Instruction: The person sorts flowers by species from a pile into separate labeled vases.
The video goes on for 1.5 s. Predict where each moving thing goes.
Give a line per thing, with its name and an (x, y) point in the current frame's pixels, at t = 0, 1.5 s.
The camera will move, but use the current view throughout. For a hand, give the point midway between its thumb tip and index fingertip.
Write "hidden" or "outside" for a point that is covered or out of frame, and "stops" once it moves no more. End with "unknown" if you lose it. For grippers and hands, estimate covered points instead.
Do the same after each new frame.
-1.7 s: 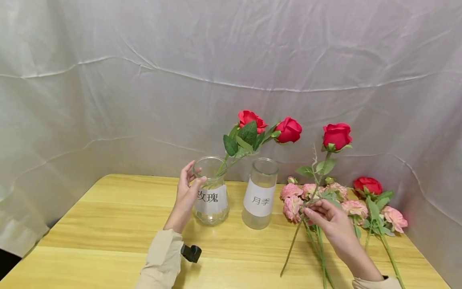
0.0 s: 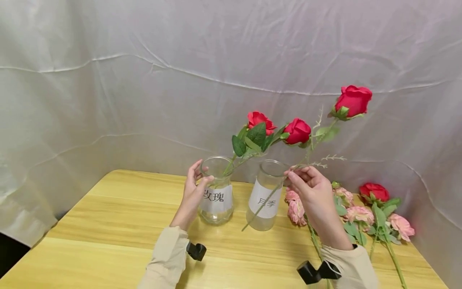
red rose with thin stem: (315, 144) (305, 108)
right hand: (292, 172) (277, 131)

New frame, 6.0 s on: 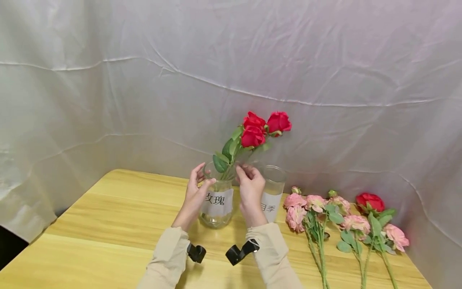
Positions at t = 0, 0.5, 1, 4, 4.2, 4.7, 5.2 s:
right hand: (239, 166) (238, 182) (243, 199) unknown

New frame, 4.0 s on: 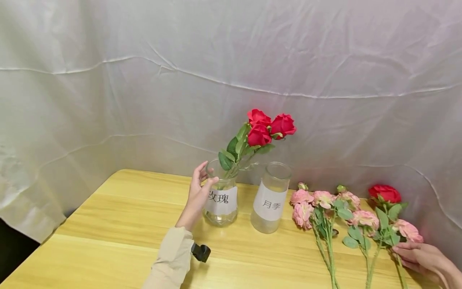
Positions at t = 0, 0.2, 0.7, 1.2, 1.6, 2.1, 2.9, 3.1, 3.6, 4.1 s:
large red rose with thick stem: hidden hidden hidden hidden (370, 177) (363, 169) (362, 161) (356, 155) (344, 142) (328, 128)

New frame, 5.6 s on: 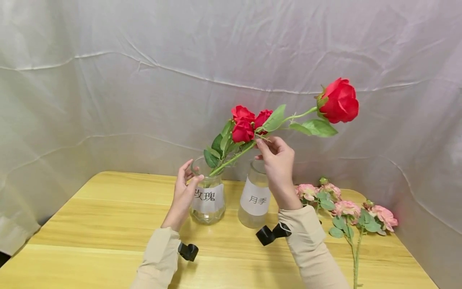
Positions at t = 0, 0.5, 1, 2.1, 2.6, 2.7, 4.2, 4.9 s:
large red rose with thick stem: hidden (270, 132) (260, 140) (250, 153) (243, 155) stops

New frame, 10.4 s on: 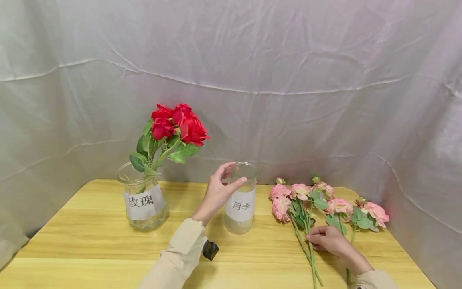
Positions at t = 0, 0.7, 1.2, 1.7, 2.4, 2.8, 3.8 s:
pink flower sprig with bud: (308, 214) (313, 208) (316, 201) (326, 187) (347, 156) (348, 137) (312, 125)
right hand: (308, 236) (314, 230) (316, 221) (315, 209) (322, 170) (323, 147) (286, 143)

